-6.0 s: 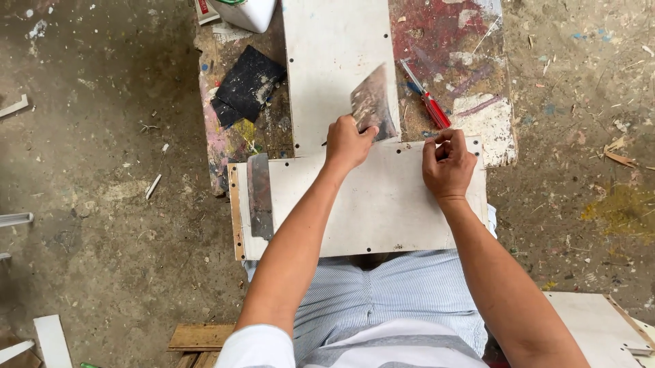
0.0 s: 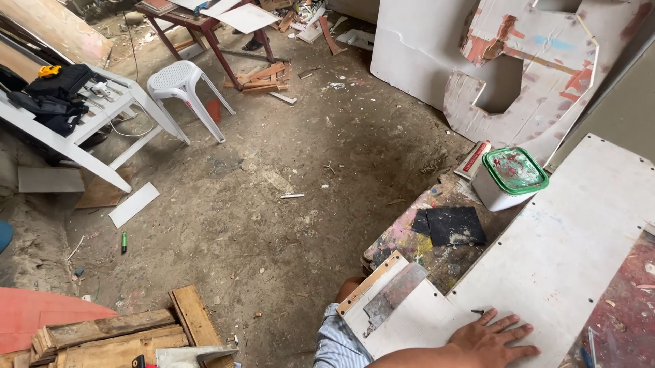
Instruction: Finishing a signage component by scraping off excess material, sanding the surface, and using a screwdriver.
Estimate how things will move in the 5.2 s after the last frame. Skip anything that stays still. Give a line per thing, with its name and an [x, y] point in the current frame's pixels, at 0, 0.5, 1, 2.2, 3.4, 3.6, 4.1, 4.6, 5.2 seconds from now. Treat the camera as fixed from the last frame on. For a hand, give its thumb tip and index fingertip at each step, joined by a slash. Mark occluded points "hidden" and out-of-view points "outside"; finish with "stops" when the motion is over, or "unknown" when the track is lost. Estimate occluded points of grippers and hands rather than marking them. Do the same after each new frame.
wide rusty metal scraper blade: hidden hidden hidden [576, 362] [560, 361] [568, 358] [572, 354] outside [589, 367]
left hand: outside/[538, 350] [514, 367]/[533, 351] outside/[536, 348] outside/[540, 352] outside/[525, 329] [519, 367]/[524, 329] [506, 356]/[522, 329] [508, 360]/[523, 331] [512, 365]/[523, 331]

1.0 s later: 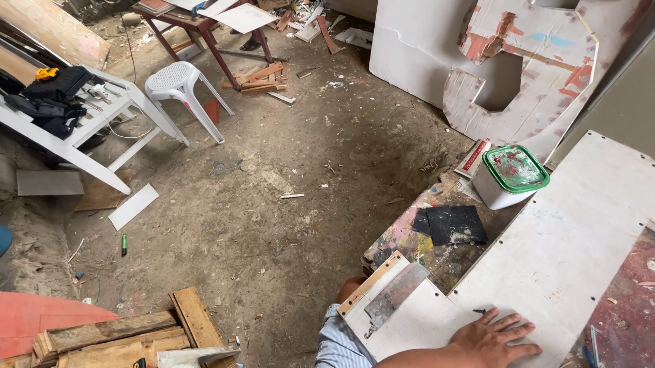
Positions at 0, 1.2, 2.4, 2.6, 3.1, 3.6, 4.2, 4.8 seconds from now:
wide rusty metal scraper blade: hidden [578, 363] [563, 363] [571, 359] [574, 355] outside outside [591, 366]
left hand: outside/[538, 349] outside/[542, 353] outside/[527, 330] outside/[526, 330] [508, 357]/[523, 331] [510, 362]/[525, 332] [513, 366]/[525, 332] [512, 367]/[524, 333]
right hand: [568, 350]/[591, 337] outside/[558, 363] outside/[536, 358] outside/[537, 361] outside/[542, 365] outside/[538, 354] outside/[542, 359] outside/[535, 362]

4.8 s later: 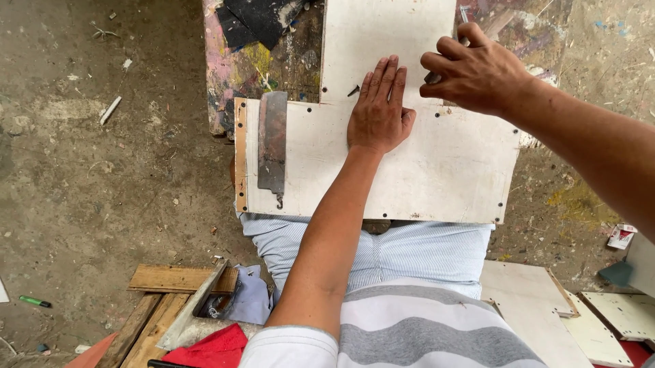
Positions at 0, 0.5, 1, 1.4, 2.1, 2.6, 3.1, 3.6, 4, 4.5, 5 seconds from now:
wide rusty metal scraper blade: [469, 49] [468, 54] [504, 67] [500, 55] [486, 49] [502, 61] [498, 101] [490, 131] [480, 137] [471, 131] [451, 132]
left hand: [408, 106]/[404, 65] [406, 107]/[404, 67] [404, 105]/[405, 65] [408, 105]/[405, 65] [406, 106]/[406, 66] [405, 105]/[405, 66] [404, 105]/[404, 66] [409, 107]/[418, 73] [410, 106]/[415, 84] [407, 106]/[411, 85] [387, 104]/[401, 99]
right hand: [458, 96]/[423, 87] [455, 95]/[431, 77] [456, 86]/[447, 77] [448, 85]/[440, 66] [458, 94]/[431, 73] [455, 84]/[441, 73] [452, 96]/[458, 81] [469, 99]/[477, 90] [483, 115]/[482, 117] [465, 105]/[468, 107] [459, 113]/[462, 114]

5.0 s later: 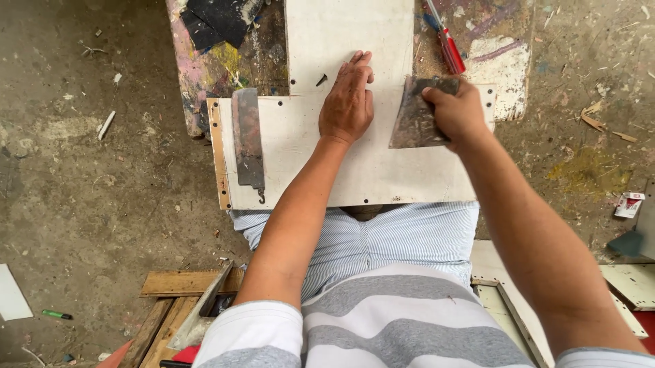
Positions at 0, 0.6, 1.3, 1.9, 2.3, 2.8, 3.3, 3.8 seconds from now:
wide rusty metal scraper blade: [424, 112] [403, 118] [474, 89] [460, 67] [456, 62] [446, 31] [420, 39] [456, 56]
left hand: [357, 91]/[370, 85] [348, 87]/[365, 59] [396, 99]/[396, 60] [390, 94]/[389, 57] [389, 94]/[382, 55] [391, 95]/[380, 54] [391, 94]/[381, 51] [395, 102]/[402, 67]
right hand: [428, 93]/[433, 94] [414, 98]/[416, 101] [500, 85]/[467, 79] [428, 78]/[427, 88] [426, 75]/[421, 85] [425, 62]/[430, 76] [431, 61]/[428, 58] [471, 46]/[459, 55]

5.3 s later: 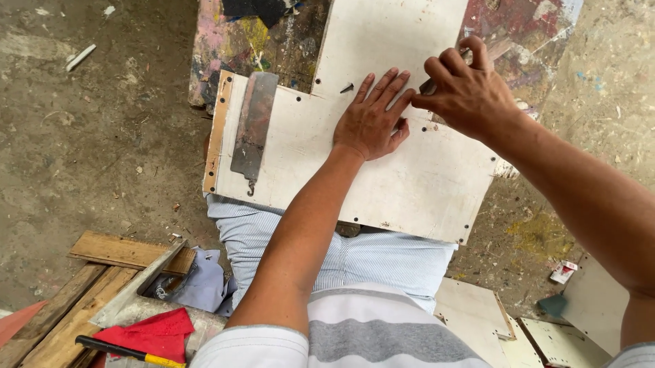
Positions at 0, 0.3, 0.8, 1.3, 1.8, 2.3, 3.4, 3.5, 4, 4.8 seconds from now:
wide rusty metal scraper blade: [466, 70] [467, 73] [465, 73] [484, 123] [460, 155] [437, 157] [433, 153] [428, 152] [424, 151] [520, 145]
left hand: [405, 120]/[413, 87] [401, 114]/[404, 80] [403, 114]/[404, 81] [400, 111]/[404, 81] [397, 112]/[403, 83] [370, 93]/[369, 54] stops
right hand: [447, 110]/[409, 95] [445, 113]/[416, 97] [450, 115]/[416, 99] [434, 115]/[446, 96] [435, 120]/[452, 107] [455, 140]/[458, 133] [439, 128]/[443, 123] [439, 127]/[442, 124] [440, 126]/[439, 127] [545, 137]/[519, 137]

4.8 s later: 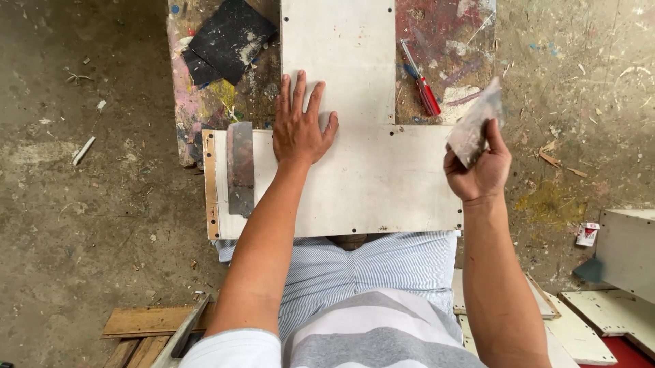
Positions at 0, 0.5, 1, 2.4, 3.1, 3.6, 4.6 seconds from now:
wide rusty metal scraper blade: [475, 125] [437, 121] [433, 118] [424, 78] [392, 78] [425, 64] [414, 72]
right hand: [493, 112]/[472, 119] [420, 124]/[425, 132] [412, 120]/[420, 125] [411, 100]/[421, 112] [402, 96]/[405, 97] [411, 88]/[413, 83] [409, 98]/[416, 105]

